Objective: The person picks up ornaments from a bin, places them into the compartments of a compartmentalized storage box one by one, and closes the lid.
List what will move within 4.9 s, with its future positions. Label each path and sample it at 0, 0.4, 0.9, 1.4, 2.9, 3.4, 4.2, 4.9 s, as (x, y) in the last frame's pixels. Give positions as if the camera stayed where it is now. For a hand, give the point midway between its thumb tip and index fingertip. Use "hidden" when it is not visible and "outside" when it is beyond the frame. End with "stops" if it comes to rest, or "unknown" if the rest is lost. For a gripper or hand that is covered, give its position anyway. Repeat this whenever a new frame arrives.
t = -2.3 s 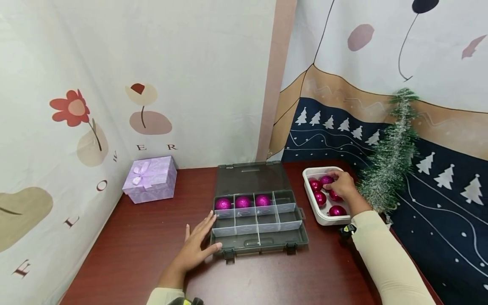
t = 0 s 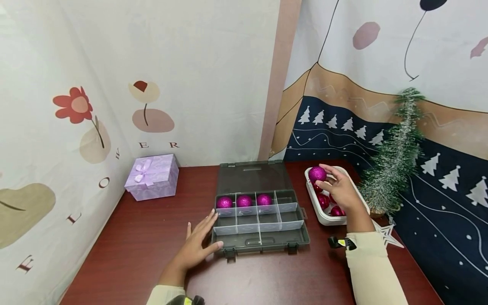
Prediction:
purple glitter ball ornament: (317, 175) (303, 180) (291, 185) (287, 189) (284, 198) stops
right hand: (311, 173) (298, 180) (287, 185) (282, 189) (287, 186) (305, 178) (312, 177) (309, 183)

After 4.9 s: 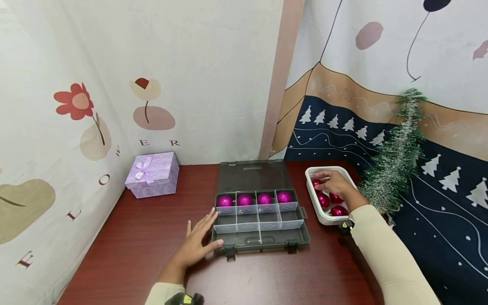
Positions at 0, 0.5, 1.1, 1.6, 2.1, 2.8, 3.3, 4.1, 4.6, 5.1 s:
shiny red ball ornament: (316, 184) (317, 182) (324, 179) (329, 177) (324, 177) (303, 181) (286, 184) (262, 190) (252, 192) (241, 198)
right hand: (309, 182) (310, 183) (319, 176) (324, 173) (317, 175) (295, 181) (280, 183) (256, 189) (245, 192) (234, 196)

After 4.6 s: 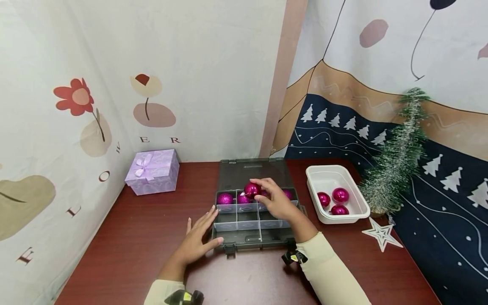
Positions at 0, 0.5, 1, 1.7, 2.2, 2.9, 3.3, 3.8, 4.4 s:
shiny red ball ornament: (252, 191) (242, 196) (235, 199) (228, 205) (226, 209) (227, 215) stops
right hand: (245, 190) (235, 194) (228, 196) (222, 203) (220, 207) (219, 210) (224, 208) (242, 199) (256, 196)

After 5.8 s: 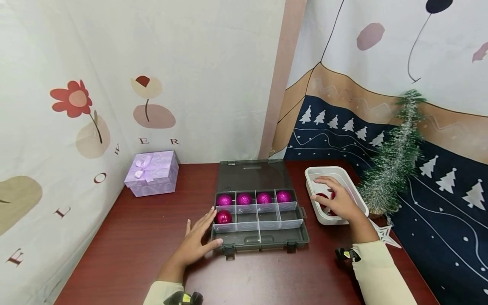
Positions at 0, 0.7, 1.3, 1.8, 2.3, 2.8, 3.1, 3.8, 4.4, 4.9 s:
shiny red ball ornament: (322, 199) (322, 199) (322, 199) (322, 198) (324, 195) (327, 189) (329, 188) (320, 186) (308, 189) (295, 193)
right hand: (308, 189) (317, 191) (315, 195) (314, 199) (318, 192) (323, 188) (324, 186) (316, 186) (303, 190) (290, 194)

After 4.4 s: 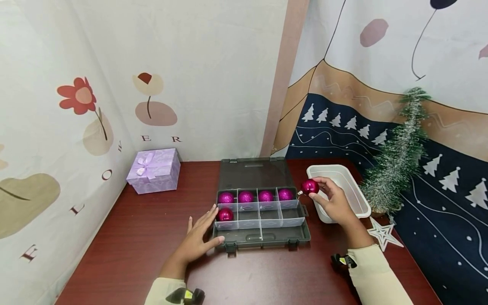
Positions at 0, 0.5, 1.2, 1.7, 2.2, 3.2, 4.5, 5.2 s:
shiny red ball ornament: (310, 187) (297, 191) (280, 194) (266, 195) (254, 201) (248, 209) (246, 214) (246, 214)
right hand: (305, 188) (292, 192) (273, 194) (258, 196) (246, 202) (241, 209) (253, 203) (275, 197)

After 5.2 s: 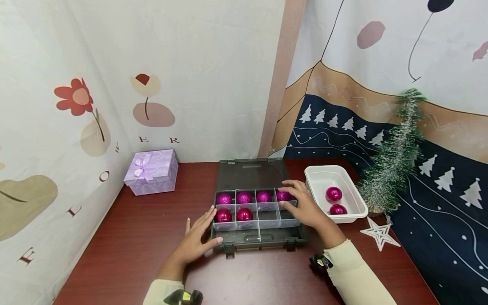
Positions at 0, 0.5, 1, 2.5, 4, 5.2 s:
shiny red ball ornament: (333, 195) (333, 195) (333, 195) (333, 195) (332, 188) (330, 183)
right hand: (273, 197) (289, 195) (310, 189) (323, 188) (323, 186) (322, 182)

